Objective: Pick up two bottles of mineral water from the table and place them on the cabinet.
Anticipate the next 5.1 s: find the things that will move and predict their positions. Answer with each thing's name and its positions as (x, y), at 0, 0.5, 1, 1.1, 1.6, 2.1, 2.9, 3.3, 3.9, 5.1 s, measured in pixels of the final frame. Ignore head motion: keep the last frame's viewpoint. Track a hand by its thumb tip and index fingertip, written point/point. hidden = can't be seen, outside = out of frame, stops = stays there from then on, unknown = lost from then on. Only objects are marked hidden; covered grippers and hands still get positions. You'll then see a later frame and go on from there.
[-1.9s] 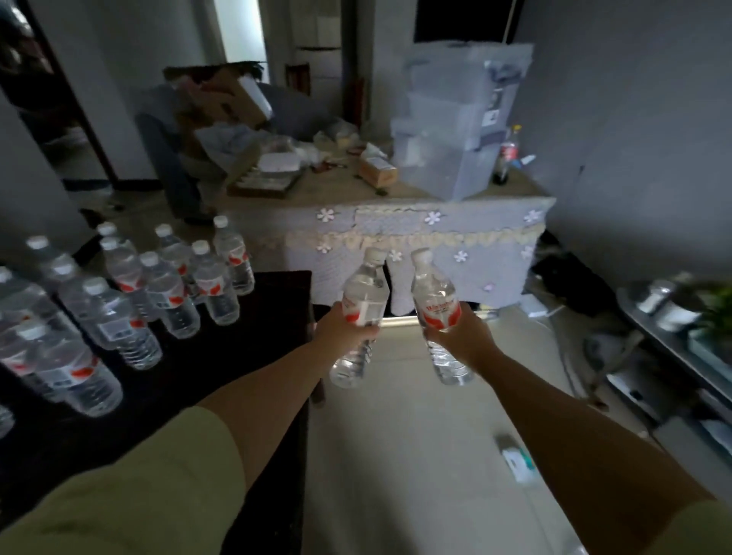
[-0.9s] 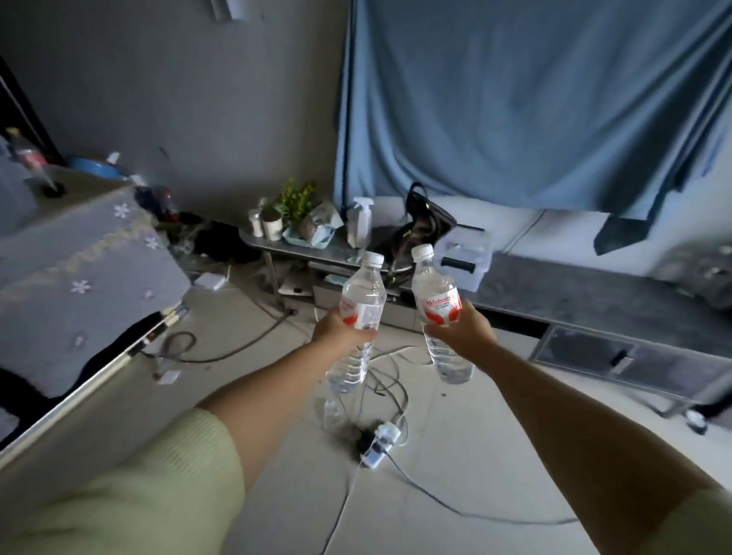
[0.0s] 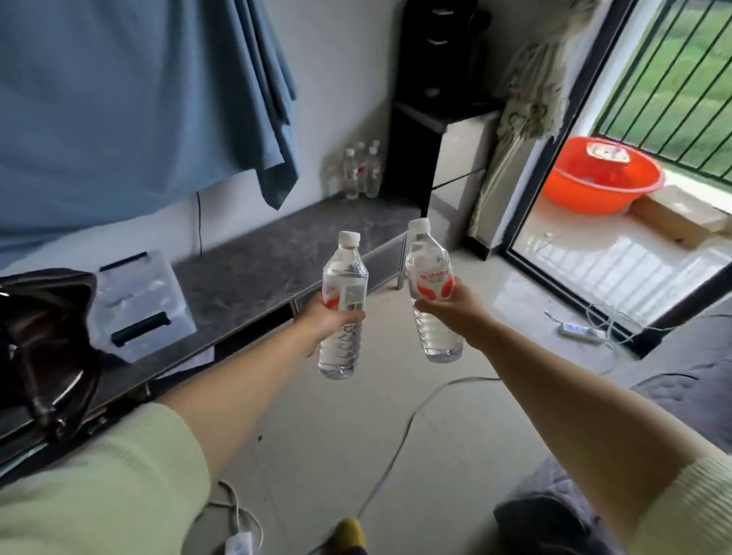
red-label water bottle: (342, 304) (378, 246) (390, 195) (388, 190) (382, 162) (373, 181) (366, 193) (369, 195) (369, 195) hidden
red-label water bottle: (432, 291) (442, 222) (445, 153) (439, 148) (417, 124) (398, 147) (392, 165) (392, 143) (392, 143) hidden
left hand: (367, 317)/(353, 304) (394, 251)/(386, 240) (409, 186)/(393, 190) (407, 181)/(392, 186) (394, 153)/(382, 154) (384, 176)/(372, 175) (379, 187)/(364, 189) (373, 162)/(362, 159) (340, 121)/(334, 118) (309, 341)/(277, 376)
right hand: (418, 308)/(423, 293) (427, 243)/(439, 240) (432, 180)/(439, 178) (427, 173)/(436, 174) (410, 150)/(419, 149) (394, 170)/(401, 169) (385, 183)/(396, 187) (393, 166)/(401, 161) (355, 119)/(349, 115) (298, 310)/(268, 313)

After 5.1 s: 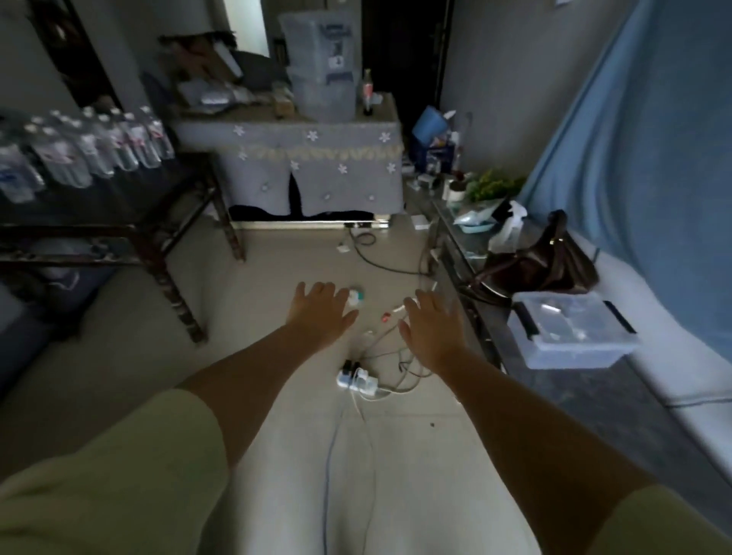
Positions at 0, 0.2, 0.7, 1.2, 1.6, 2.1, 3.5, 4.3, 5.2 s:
blue-label water bottle: (11, 177) (11, 177) (11, 177) (11, 177) (11, 177) (11, 177) outside (32, 165) (166, 147)
red-label water bottle: (65, 158) (65, 158) (65, 158) (65, 158) (65, 158) (65, 158) (65, 162) (85, 157) (200, 150)
left hand: (354, 309)/(344, 288) (268, 304)/(258, 289) (170, 263)/(157, 262) (124, 232)/(110, 234) (43, 214)/(33, 215) (40, 194)/(31, 199) (16, 181)/outside (46, 166)/(35, 172) (170, 155)/(169, 153)
right hand: (401, 330)/(409, 311) (324, 304)/(328, 284) (211, 255)/(212, 242) (161, 225)/(162, 217) (88, 216)/(98, 212) (82, 190)/(92, 187) (54, 173)/(77, 166) (81, 166)/(97, 159) (192, 159)/(215, 151)

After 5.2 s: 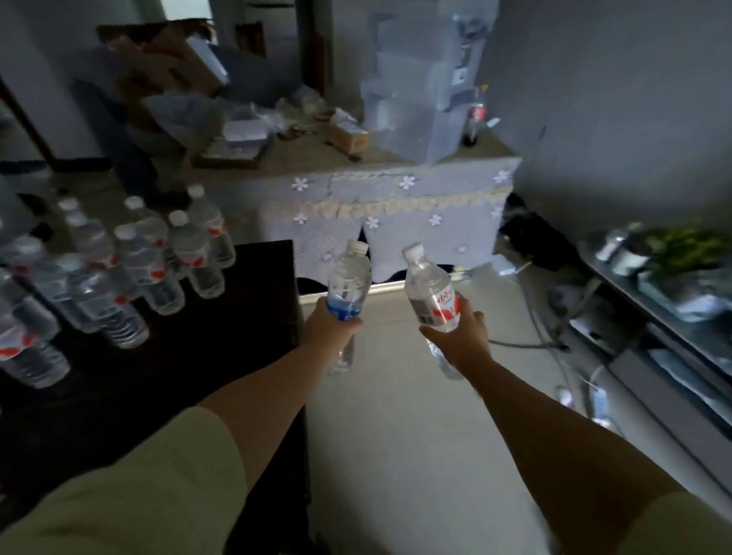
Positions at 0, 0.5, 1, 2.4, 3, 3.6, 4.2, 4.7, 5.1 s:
blue-label water bottle: (345, 300) (524, 344) outside hidden hidden hidden hidden hidden hidden
red-label water bottle: (435, 307) (651, 440) outside hidden hidden hidden hidden hidden hidden
left hand: (364, 323)/(344, 308) (533, 373)/(515, 343) outside unknown
right hand: (420, 330)/(452, 300) (607, 445)/(678, 445) outside unknown

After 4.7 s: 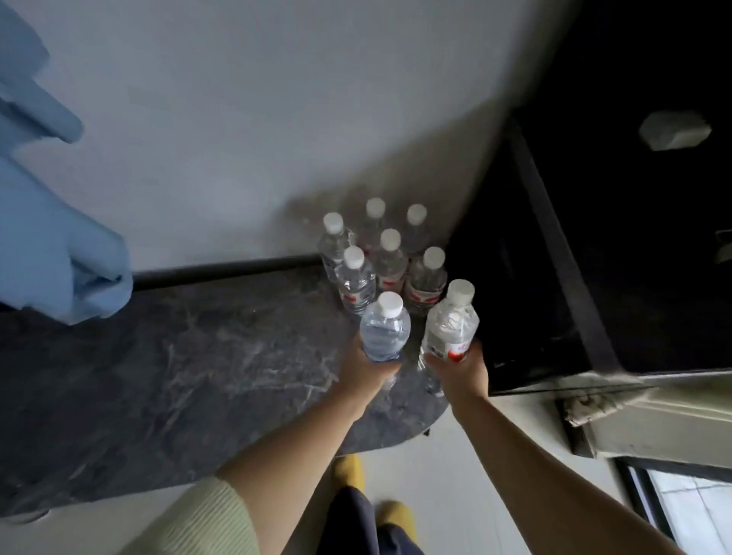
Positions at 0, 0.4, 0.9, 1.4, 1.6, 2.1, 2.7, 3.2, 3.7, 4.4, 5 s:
blue-label water bottle: (384, 335) (395, 310) (399, 312) (399, 312) (399, 312) (399, 312) hidden hidden hidden hidden hidden
red-label water bottle: (447, 334) (440, 319) (439, 324) (438, 323) (438, 323) (438, 323) hidden hidden hidden hidden hidden
left hand: (401, 366)/(389, 341) (414, 329)/(398, 312) (415, 333)/(390, 303) (418, 313)/(379, 262) (435, 267)/(404, 202) (278, 222)/(248, 128) unknown
right hand: (424, 355)/(453, 339) (412, 329)/(444, 317) (413, 336)/(452, 313) (434, 326)/(485, 275) (455, 289)/(493, 225) (474, 229)/(464, 158) unknown

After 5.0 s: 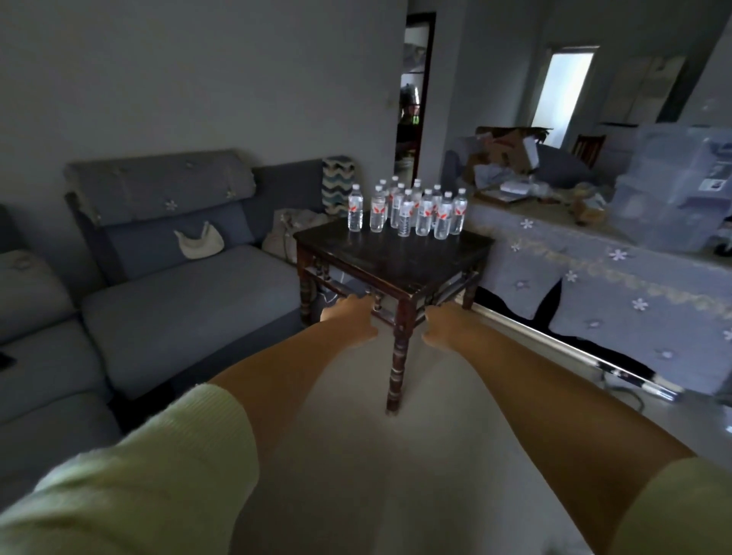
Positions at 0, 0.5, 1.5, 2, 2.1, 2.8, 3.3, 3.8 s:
red-label water bottle: (355, 208) (355, 208) (355, 208) (355, 208) (355, 208) (358, 209) (366, 209) (404, 225)
red-label water bottle: (377, 209) (377, 209) (377, 209) (377, 209) (377, 209) (375, 209) (383, 207) (426, 227)
left hand: (371, 327)/(372, 297) (353, 270)/(351, 259) (345, 208)/(341, 202) (355, 213)/(346, 210) (359, 211)/(348, 210) (364, 212)/(357, 212) (372, 209)/(365, 211) (407, 229)/(405, 229)
right hand: (425, 330)/(428, 318) (390, 270)/(396, 263) (369, 210)/(374, 208) (367, 219)/(381, 219) (367, 218)/(384, 217) (368, 213)/(379, 214) (376, 213)/(387, 211) (416, 232)/(431, 233)

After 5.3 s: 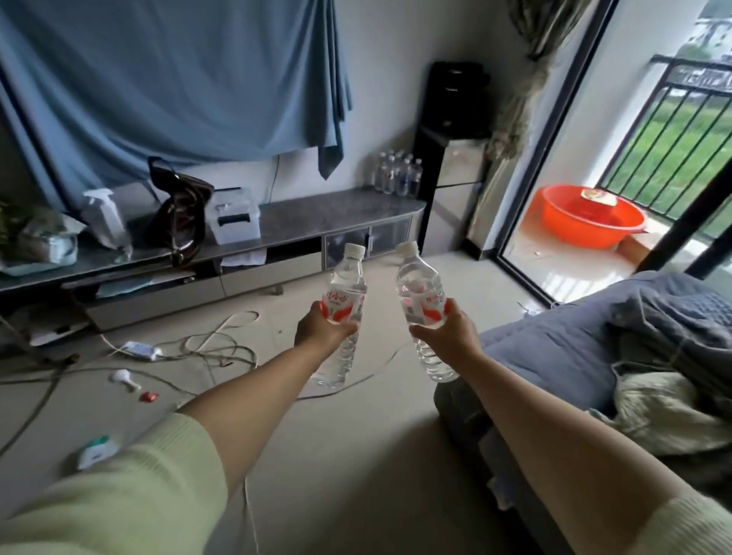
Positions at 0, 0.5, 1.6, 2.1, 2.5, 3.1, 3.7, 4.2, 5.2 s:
red-label water bottle: (340, 315) (374, 255) (400, 178) (393, 161) (382, 147) (380, 158) (381, 178) stops
red-label water bottle: (424, 311) (436, 257) (442, 180) (426, 164) (415, 149) (405, 165) (400, 186) stops
left hand: (360, 321)/(336, 310) (391, 259)/(376, 254) (410, 180)/(397, 180) (404, 163)/(393, 164) (390, 148)/(381, 150) (387, 160)/(379, 160) (386, 180)/(379, 179) (384, 186)/(377, 182) (384, 131)/(380, 132)
right hand: (410, 327)/(432, 311) (424, 265)/(440, 258) (434, 182)/(443, 179) (419, 164)/(428, 164) (407, 149)/(417, 149) (399, 163)/(406, 164) (391, 181)/(402, 184) (391, 185)/(404, 186) (395, 138)/(394, 135)

